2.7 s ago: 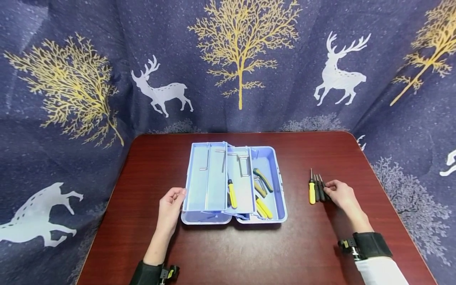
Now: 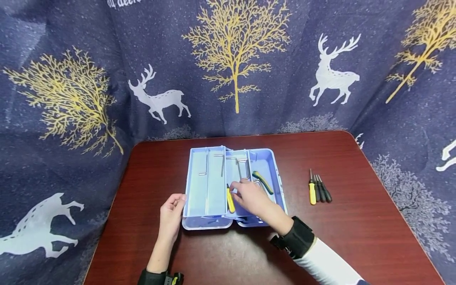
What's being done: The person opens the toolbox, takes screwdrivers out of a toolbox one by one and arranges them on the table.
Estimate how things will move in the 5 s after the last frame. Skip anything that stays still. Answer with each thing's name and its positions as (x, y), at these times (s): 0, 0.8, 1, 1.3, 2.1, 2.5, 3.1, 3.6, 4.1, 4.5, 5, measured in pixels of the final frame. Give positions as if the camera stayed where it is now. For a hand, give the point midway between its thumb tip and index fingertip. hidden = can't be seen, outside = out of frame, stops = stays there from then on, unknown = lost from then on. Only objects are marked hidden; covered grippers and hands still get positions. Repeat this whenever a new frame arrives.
yellow-handled screwdriver: (229, 193) hidden hidden hidden (236, 181) (239, 178) (241, 177) (244, 180) (265, 181) (283, 183) (306, 184)
right hand: (231, 194) (229, 198) (229, 198) (228, 197) (228, 194) (230, 193) (231, 191) (236, 191) (240, 195) (260, 189) (310, 190)

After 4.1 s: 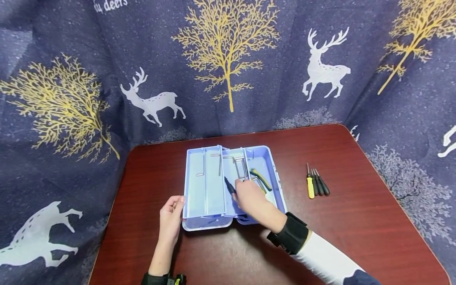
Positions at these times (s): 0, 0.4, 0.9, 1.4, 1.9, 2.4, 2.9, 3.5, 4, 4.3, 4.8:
yellow-handled screwdriver: (261, 178) (279, 178) (301, 179) (326, 178) stops
right hand: (237, 193) (256, 186) (306, 184) (331, 183) (330, 184) (330, 183) (331, 178) (279, 171) (232, 197) stops

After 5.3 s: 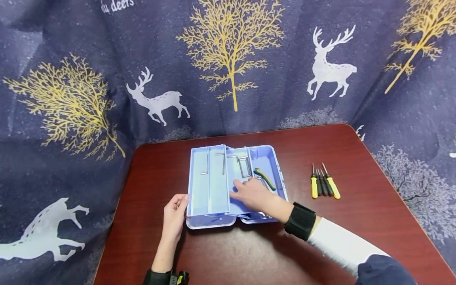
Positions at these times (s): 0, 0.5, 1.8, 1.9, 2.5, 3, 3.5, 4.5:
black-handled screwdriver: hidden (237, 186) (254, 180) (261, 177) (322, 172) (338, 178) (336, 179) hidden
right hand: (235, 195) (235, 197) (254, 183) (261, 180) (322, 175) (343, 181) (338, 180) (316, 172)

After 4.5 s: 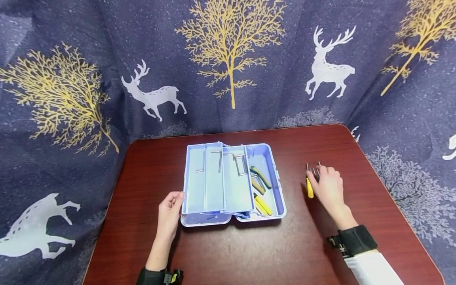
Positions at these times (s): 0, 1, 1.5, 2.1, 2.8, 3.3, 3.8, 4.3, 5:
yellow-handled screwdriver: (260, 200) (264, 204) (264, 206) (268, 193) (331, 177) (336, 180) stops
right hand: (312, 172) (258, 204) (258, 205) (267, 193) (332, 178) (339, 180) (339, 181) (339, 182) (343, 179)

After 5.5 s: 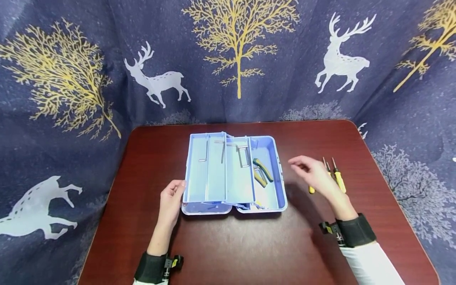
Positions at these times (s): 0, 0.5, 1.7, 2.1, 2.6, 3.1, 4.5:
yellow-handled screwdriver: (258, 206) (258, 206) (267, 178) (310, 167) (350, 176) (345, 174) (341, 175)
right hand: (291, 165) (262, 194) (266, 178) (311, 169) (353, 178) (349, 177) (349, 176)

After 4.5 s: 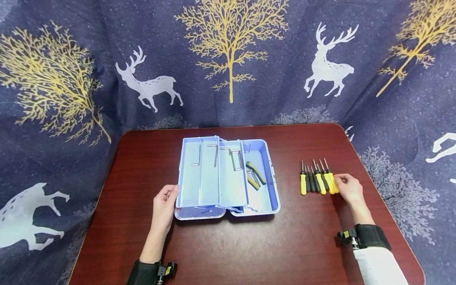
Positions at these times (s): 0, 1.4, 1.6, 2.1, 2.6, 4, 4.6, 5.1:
right hand: (338, 177) (254, 203) (254, 206) (250, 206) (251, 203) (329, 174) (340, 179) (340, 179)

